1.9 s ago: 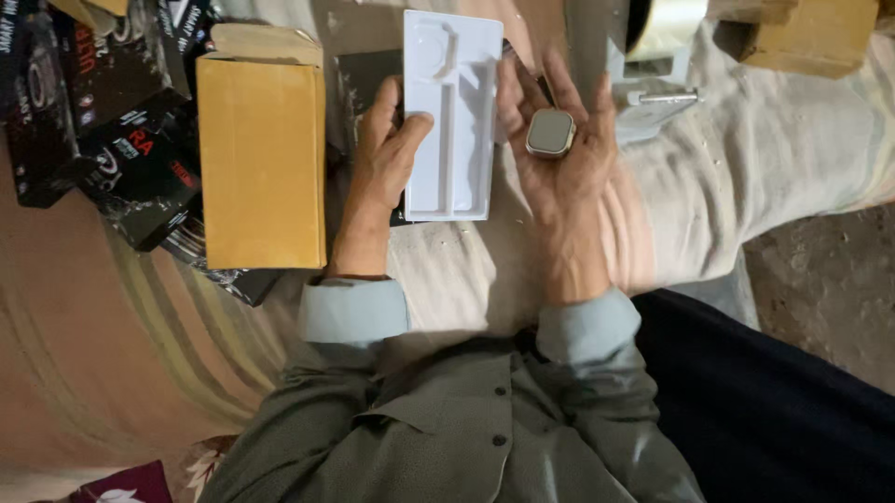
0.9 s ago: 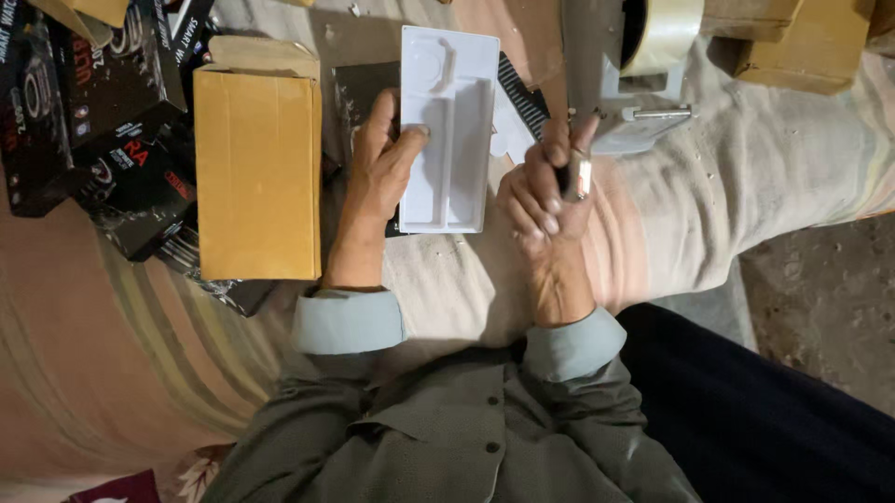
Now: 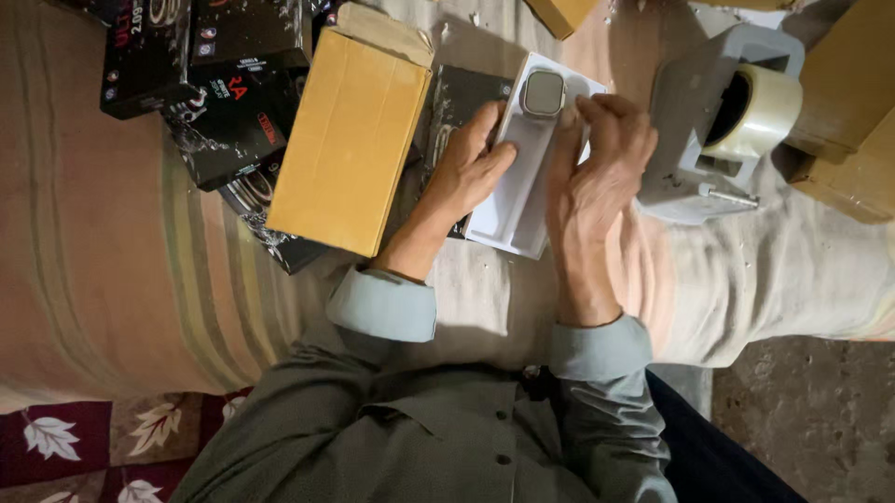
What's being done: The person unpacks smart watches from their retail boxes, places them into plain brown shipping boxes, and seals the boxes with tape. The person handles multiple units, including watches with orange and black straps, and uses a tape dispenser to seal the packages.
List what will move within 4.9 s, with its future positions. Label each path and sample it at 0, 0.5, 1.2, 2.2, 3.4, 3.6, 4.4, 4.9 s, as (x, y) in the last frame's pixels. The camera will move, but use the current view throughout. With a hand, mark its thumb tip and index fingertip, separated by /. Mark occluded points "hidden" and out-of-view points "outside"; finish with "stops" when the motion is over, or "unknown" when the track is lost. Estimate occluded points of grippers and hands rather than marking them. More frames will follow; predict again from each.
white plastic tray: (529, 161) (522, 149) (504, 136) (508, 145) (514, 145) (515, 145) (507, 133) (508, 131)
smart watch body: (543, 94) (534, 87) (488, 64) (502, 80) (511, 79) (511, 79) (495, 66) (497, 63)
black ribbed watch strap: (643, 153) (643, 153) (605, 142) (528, 174) (530, 180) (529, 182) (520, 206) (519, 208)
black strap with buckle: hidden hidden hidden hidden (588, 176) (578, 174) (527, 150) (527, 148)
white charging cable: hidden hidden (562, 168) (562, 168) (562, 168) (562, 168) (562, 168) (625, 185)
left hand: (507, 144)/(513, 117) (506, 143)/(510, 121) (479, 108)/(473, 93) (490, 115)/(489, 116) (499, 116)/(498, 117) (500, 116)/(494, 120) (486, 106)/(484, 106) (484, 107)/(483, 110)
right hand: (566, 114)/(578, 100) (534, 148)/(542, 112) (599, 184)/(616, 180) (551, 128)/(566, 110) (594, 178)/(606, 168) (594, 172)/(601, 169) (584, 170)/(590, 154) (633, 194)/(644, 170)

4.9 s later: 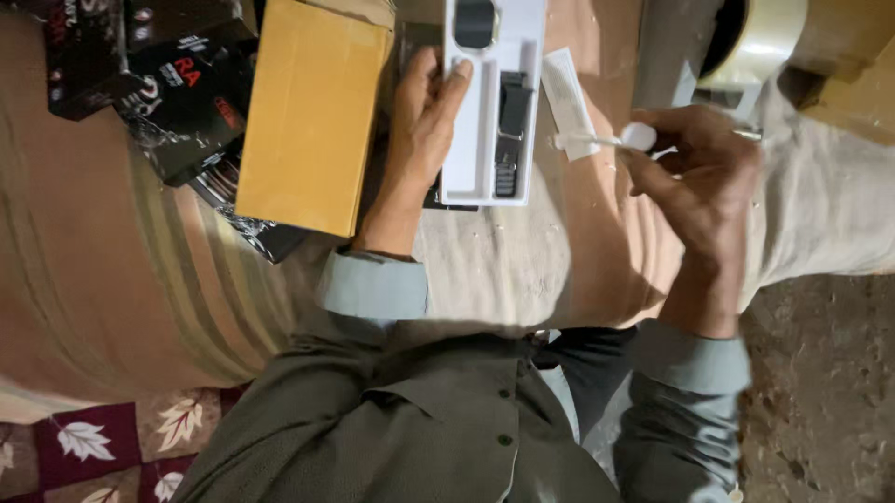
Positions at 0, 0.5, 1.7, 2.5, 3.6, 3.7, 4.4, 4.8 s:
white plastic tray: (492, 95) (500, 105) (562, 111) (602, 142) (605, 205) (601, 200) hidden hidden
smart watch body: (474, 22) (486, 32) (563, 35) (621, 72) (652, 137) (651, 135) hidden hidden
black ribbed watch strap: (506, 175) (510, 182) (556, 199) (577, 226) (571, 275) (563, 268) hidden hidden
black strap with buckle: (513, 112) (516, 134) (586, 125) (617, 158) (622, 221) (618, 216) hidden hidden
white charging cable: (615, 140) (471, 147) hidden hidden hidden hidden hidden hidden
white paper leaflet: (569, 101) (569, 101) (551, 135) (573, 166) (569, 212) (568, 205) hidden hidden
black smart watch retail box: (422, 98) (422, 98) (422, 98) (422, 98) (560, 125) (581, 149) (633, 188) (616, 193)
left hand: (464, 72)/(464, 75) (457, 62)/(467, 75) (531, 67)/(531, 74) (588, 89)/(577, 101) (589, 125)/(599, 73) (619, 149)/(631, 82) (573, 215)/(665, 123) (532, 197)/(615, 116)
right hand: (627, 150)/(637, 123) (535, 94)/(534, 69) (568, 155)/(569, 168) (592, 181)/(598, 195) (631, 233)/(607, 229) (627, 226)/(602, 226) (647, 188)/(604, 172) (604, 166)/(584, 155)

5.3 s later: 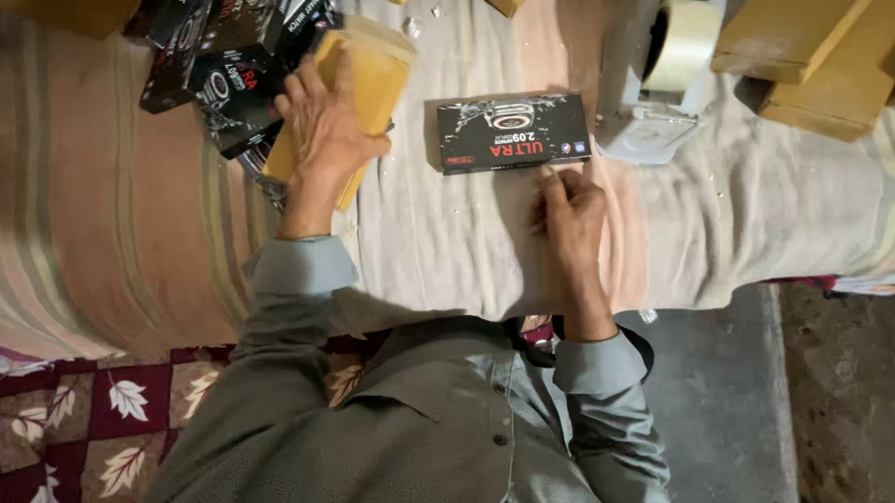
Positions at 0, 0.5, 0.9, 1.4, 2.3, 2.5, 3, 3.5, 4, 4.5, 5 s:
black smart watch retail box: (510, 133) (510, 133) (510, 133) (510, 133) (608, 133) (617, 137) (587, 176) (646, 291) (576, 315) (576, 315) (750, 200)
brown shipping box: (343, 112) (481, 165) (459, 189) (423, 158) (393, 165) (401, 170) (392, 181) (423, 180) (471, 155) stops
left hand: (389, 151)/(344, 51) (519, 212)/(498, 88) (504, 116)/(515, 91) (464, 87)/(462, 81) (449, 111)/(442, 94) (462, 115)/(458, 97) (464, 107)/(457, 97) (486, 120)/(483, 110) (553, 119)/(547, 111) (572, 111)/(545, 120) (586, 120)/(564, 125)
right hand: (542, 172)/(534, 187) (558, 175)/(545, 169) (562, 163)/(558, 159) (568, 199)/(567, 182) (650, 188)/(666, 182) (669, 200)/(685, 194) (648, 207)/(666, 197) (743, 225)/(720, 228) (544, 237)/(538, 192) (556, 246)/(561, 212) (883, 259)/outside

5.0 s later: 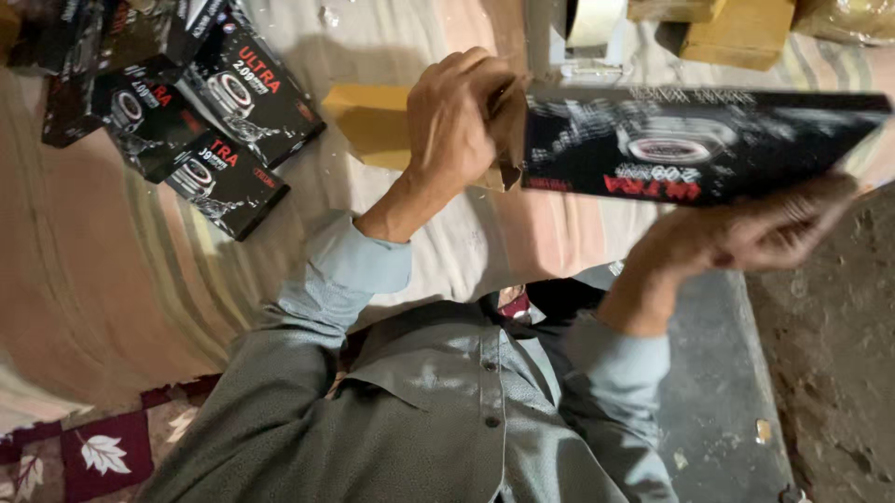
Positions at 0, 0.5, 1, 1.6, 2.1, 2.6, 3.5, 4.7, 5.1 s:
black smart watch retail box: (692, 145) (631, 135) (459, 105) (428, 54) (447, 111) (436, 136) (448, 137) (458, 145) hidden
brown shipping box: (417, 133) (422, 124) (437, 123) (484, 124) (482, 149) (475, 159) (475, 168) (490, 165) (480, 171)
left hand: (524, 83)/(503, 92) (509, 37)/(493, 61) outside/(471, 12) (469, 67)/(422, 11) (477, 112)/(460, 80) (455, 85)/(451, 52) (466, 103)/(472, 97) (473, 109)/(461, 117) (462, 112)/(445, 125)
right hand: (823, 188)/(839, 165) (777, 169)/(753, 141) (541, 100)/(565, 69) (530, 90)/(577, 77) (555, 105)/(554, 62) (568, 110)/(552, 93) (552, 127)/(538, 105) (557, 140)/(558, 148) (541, 140)/(563, 143)

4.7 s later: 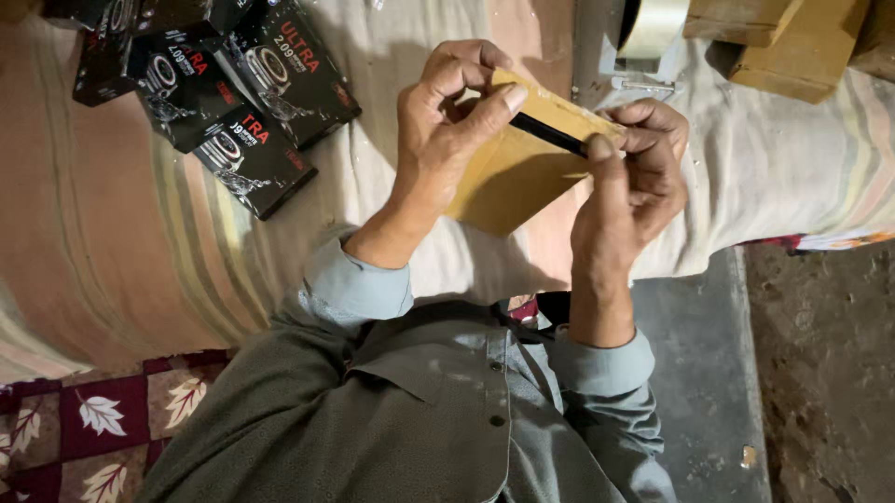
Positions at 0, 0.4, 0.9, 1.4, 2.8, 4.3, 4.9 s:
brown shipping box: (526, 156) (516, 162) (513, 163) (491, 126) (458, 115) (433, 138) (431, 138)
piece of clear tape: hidden hidden hidden hidden (643, 100) (498, 173) (509, 184)
left hand: (516, 96)/(500, 104) (504, 99)/(482, 111) (513, 126)/(490, 92) (527, 187)/(555, 76) (599, 117)/(553, 72) (498, 215)/(456, 120) (489, 213)/(461, 109)
right hand: (598, 136)/(598, 145) (584, 135)/(606, 140) (576, 149)/(577, 135) (578, 135)/(582, 125) (650, 113)/(644, 127) (492, 173)/(514, 183) (551, 178)/(545, 192)

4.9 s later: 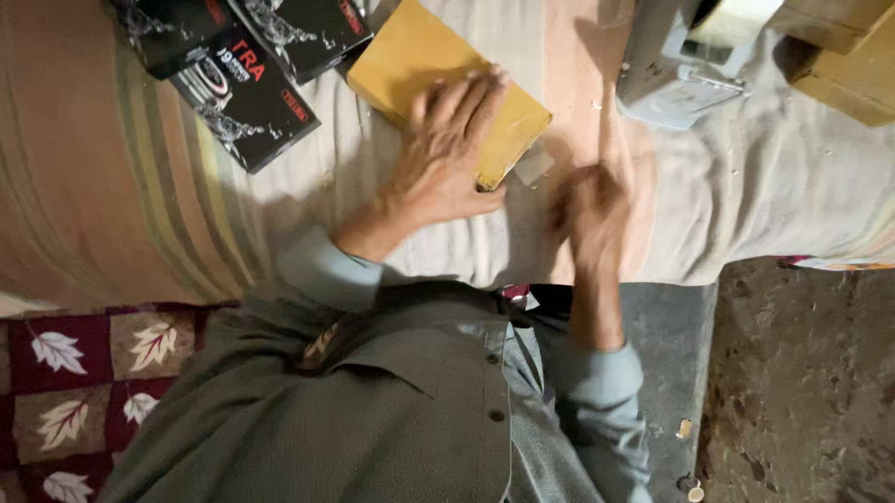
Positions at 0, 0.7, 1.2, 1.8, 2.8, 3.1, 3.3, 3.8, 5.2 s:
brown shipping box: (449, 92) (602, 88) (608, 124) (623, 167) (527, 95) (534, 47) (529, 51) (525, 51) (526, 31)
piece of clear tape: (531, 162) (662, 24) (625, 101) hidden hidden hidden hidden hidden hidden
left hand: (500, 190)/(493, 63) (616, 161)/outside (600, 157)/(580, 47) (657, 148)/(670, 64) (492, 20)/outside outside (528, 14)/outside outside (525, 44)/outside
right hand: (578, 162)/(566, 175) (684, 92)/(716, 52) (633, 138)/(676, 117) (672, 153)/(666, 130) (645, 75)/(632, 66) (587, 25)/(649, 9) (568, 22)/(627, 13) (586, 19)/(624, 5) (562, 38)/outside

